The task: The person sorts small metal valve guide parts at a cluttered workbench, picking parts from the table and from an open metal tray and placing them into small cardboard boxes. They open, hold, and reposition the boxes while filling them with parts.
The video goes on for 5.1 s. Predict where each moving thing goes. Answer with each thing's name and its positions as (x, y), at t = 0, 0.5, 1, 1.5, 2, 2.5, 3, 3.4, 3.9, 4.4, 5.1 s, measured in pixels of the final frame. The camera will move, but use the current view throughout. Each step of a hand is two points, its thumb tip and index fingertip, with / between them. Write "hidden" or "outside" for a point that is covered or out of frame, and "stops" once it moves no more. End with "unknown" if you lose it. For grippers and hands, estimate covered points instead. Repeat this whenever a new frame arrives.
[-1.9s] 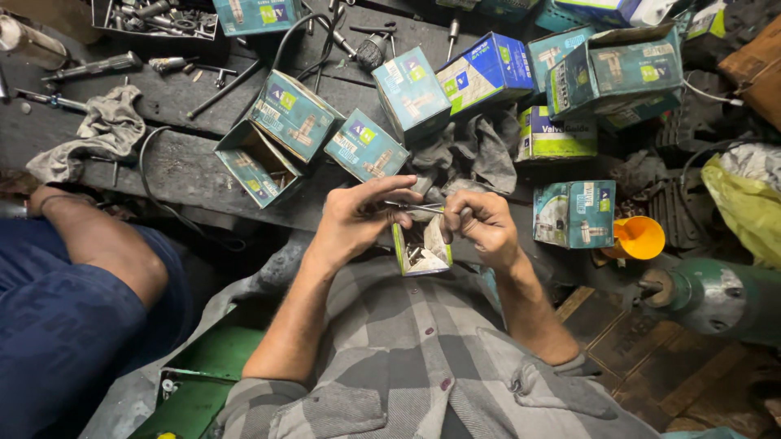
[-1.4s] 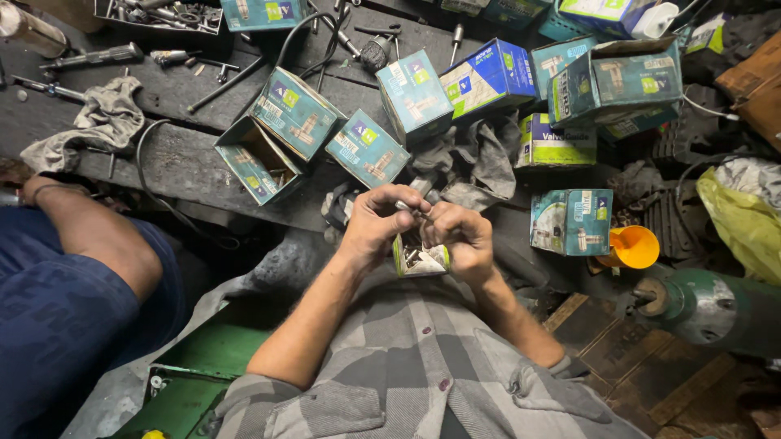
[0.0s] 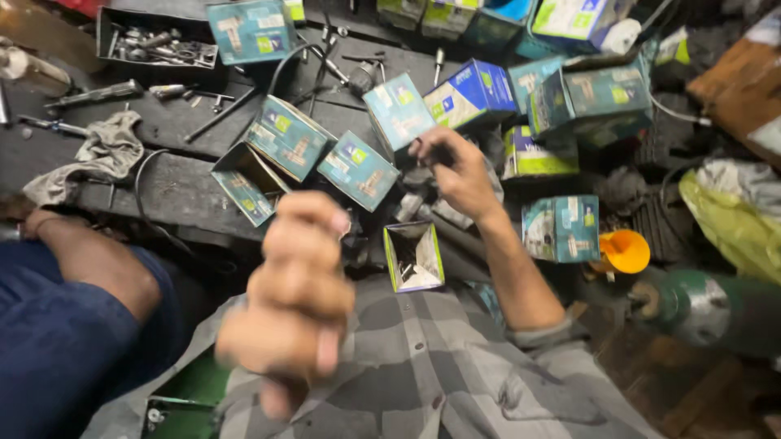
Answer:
small metal valve guide: hidden (373, 192) (391, 199) (391, 207) (377, 204) (406, 223) (412, 221) (411, 224) (413, 224) (408, 218) (424, 235)
thin metal valve stem: hidden (407, 207) (424, 211) (411, 217) (402, 217) (426, 221) (428, 221) (425, 225) (427, 225) (429, 217) hidden
left hand: (276, 425)/(332, 352) (366, 199)/(376, 185) (393, 206)/(393, 191) (387, 205)/(385, 206) (381, 207)/(389, 201) (408, 238)/(407, 212) (395, 228)/(415, 210) (387, 235)/(412, 215) (388, 237)/(414, 217) (397, 229)/(403, 204) (426, 247)/(420, 223)
right hand: (428, 155)/(419, 144) (443, 218)/(436, 226) (449, 219)/(452, 230) (437, 249)/(428, 235) (423, 241)/(419, 237) (422, 228)/(424, 198) (427, 242)/(447, 202) (426, 243)/(451, 207) (428, 240)/(451, 209) (438, 228)/(446, 206) (422, 244)/(415, 223)

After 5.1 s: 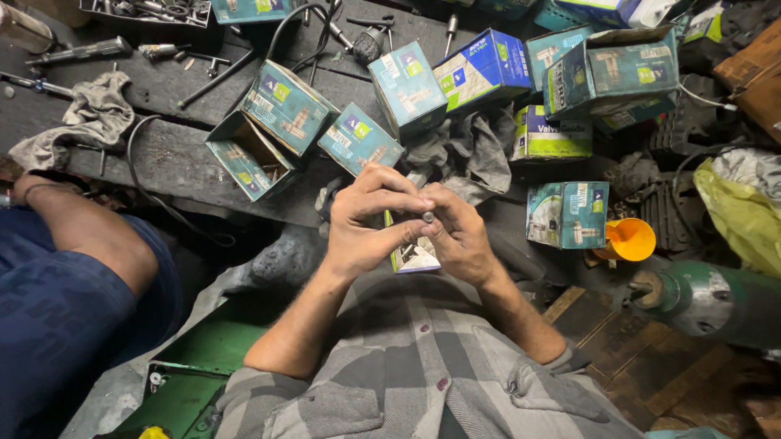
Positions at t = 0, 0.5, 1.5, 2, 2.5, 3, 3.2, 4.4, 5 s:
green and white valve guide box: (414, 250) (414, 250) (414, 250) (414, 250) (414, 250) (414, 250) (414, 250) (412, 239) (386, 223)
small metal valve guide: (428, 217) (413, 212) (381, 178) (357, 205) (339, 225) hidden hidden hidden hidden
thin metal valve stem: hidden hidden (442, 174) (516, 181) (467, 197) hidden hidden hidden hidden
left hand: (430, 230)/(425, 205) (411, 209)/(421, 205) (365, 183)/(397, 137) (317, 180)/(327, 218) (363, 230)/(353, 222) (320, 202)/(317, 193) (331, 198)/(323, 183) (389, 250)/(370, 242) (368, 249)/(359, 205)
right hand: (425, 227)/(419, 204) (421, 220)/(407, 209) (446, 186)/(436, 182) (510, 182)/(507, 205) (465, 197)/(454, 179) (473, 203)/(456, 172) (486, 187)/(473, 160) (422, 239)/(433, 223) (455, 217)/(448, 205)

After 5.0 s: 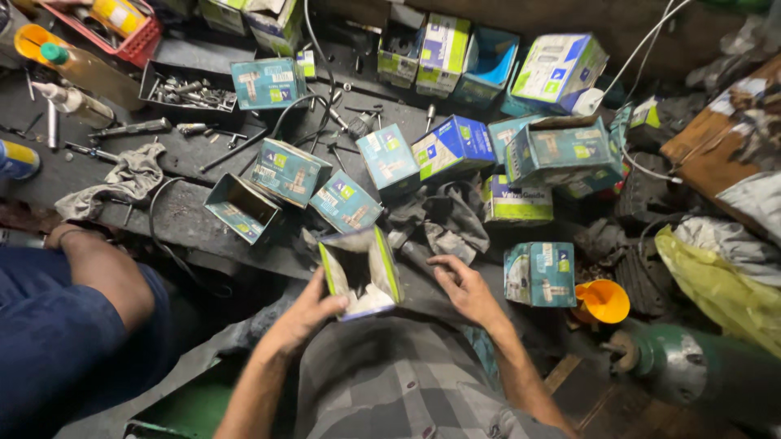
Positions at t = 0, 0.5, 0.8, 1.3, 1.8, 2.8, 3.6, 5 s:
green and white valve guide box: (360, 273) (357, 53) (373, 27) (352, 50) (331, 41) (349, 28) stops
left hand: (345, 299)/(344, 260) (374, 62)/(345, 78) (386, 33)/(355, 52) (356, 47)/(337, 70) (340, 26)/(329, 63) (371, 47)/(358, 49) (329, 222)/(341, 244) (312, 238)/(305, 249)
right hand: (434, 275)/(429, 264) (452, 280)/(447, 269) (470, 289)/(464, 281) (463, 280)/(457, 273) (467, 283)/(461, 276) (461, 263)/(456, 258) (367, 234)/(358, 197) (329, 58)/(332, 50)

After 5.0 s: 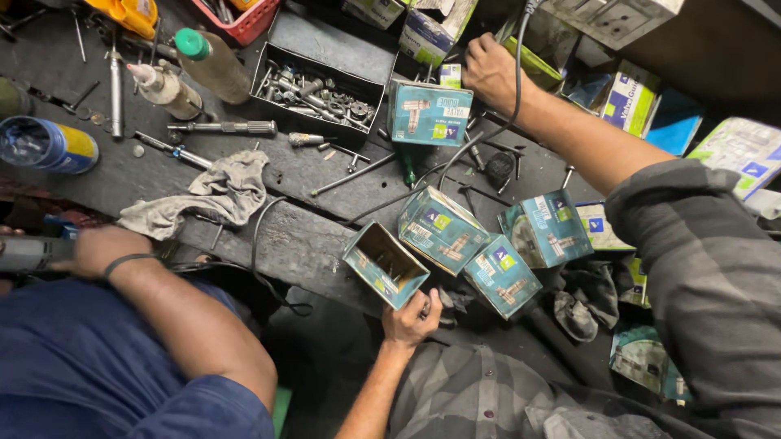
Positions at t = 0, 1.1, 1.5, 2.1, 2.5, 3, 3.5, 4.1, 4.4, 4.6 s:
green and white valve guide box: (537, 55) (537, 55) (537, 55) (503, 59) (500, 67) (497, 75) (494, 73) (485, 67) (486, 68) (487, 74)
right hand: (471, 74)/(477, 64) (471, 100)/(460, 81) (499, 106)/(497, 83) (493, 94)/(528, 45) (502, 81)/(534, 51) (526, 38)/(534, 64) (496, 57)/(496, 66) (488, 41)/(479, 67) (496, 55)/(489, 76) (502, 67)/(497, 81)

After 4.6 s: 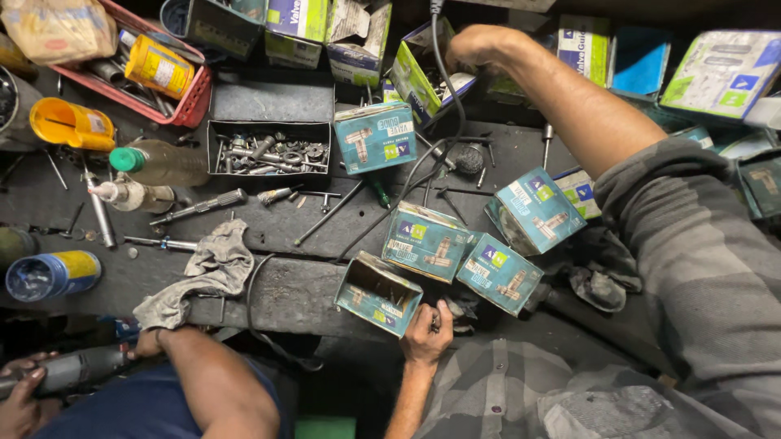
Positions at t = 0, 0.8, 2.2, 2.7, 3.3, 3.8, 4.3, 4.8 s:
green and white valve guide box: (430, 71) (458, 77) (639, 279) (647, 356) (623, 407) (626, 419) (618, 419) (645, 420)
small metal valve guide: (436, 321) (432, 320) hidden (519, 320) (526, 343) (537, 351) hidden hidden
left hand: (440, 301)/(435, 322) (437, 298)/(432, 318) (466, 273)/(482, 301) (550, 302)/(562, 287) (555, 351)/(548, 345) (560, 371)/(564, 345) (530, 337)/(555, 346) (578, 340)/(602, 356)
right hand: (441, 60)/(443, 73) (483, 72)/(480, 77) (697, 258)/(662, 239) (685, 339)/(655, 325) (660, 388)/(620, 354) (657, 400)/(608, 348) (664, 399)/(638, 360) (699, 405)/(671, 371)

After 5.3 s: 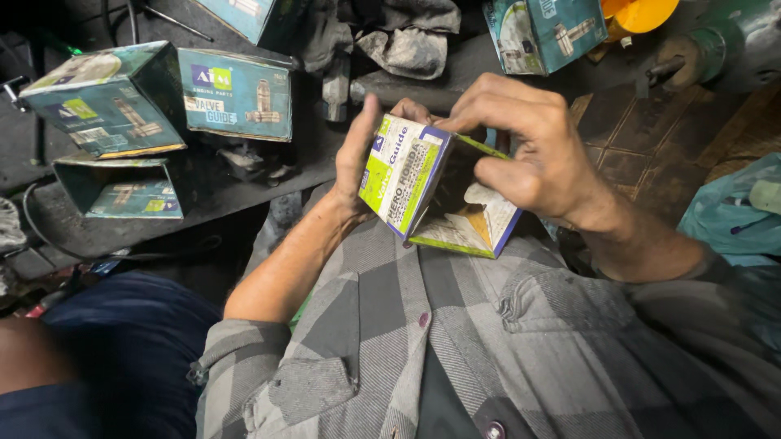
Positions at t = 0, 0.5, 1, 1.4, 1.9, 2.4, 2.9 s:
green and white valve guide box: (439, 185) (409, 114) (418, 102) (455, 154) (470, 159) (468, 164) (462, 167)
small metal valve guide: hidden hidden (332, 60) (341, 87) (352, 119) (361, 148) (355, 159)
left hand: (372, 96)/(423, 129) (322, 64)/(360, 79) (351, 49)/(363, 55) (357, 119)/(392, 116) (368, 138)/(394, 128) (364, 158)/(389, 139) (367, 165)/(385, 149)
right hand: (488, 163)/(452, 131) (509, 85)/(474, 26) (474, 40)/(415, 44) (483, 73)/(451, 99) (501, 83)/(473, 102) (499, 86)/(478, 101) (497, 90)/(475, 106)

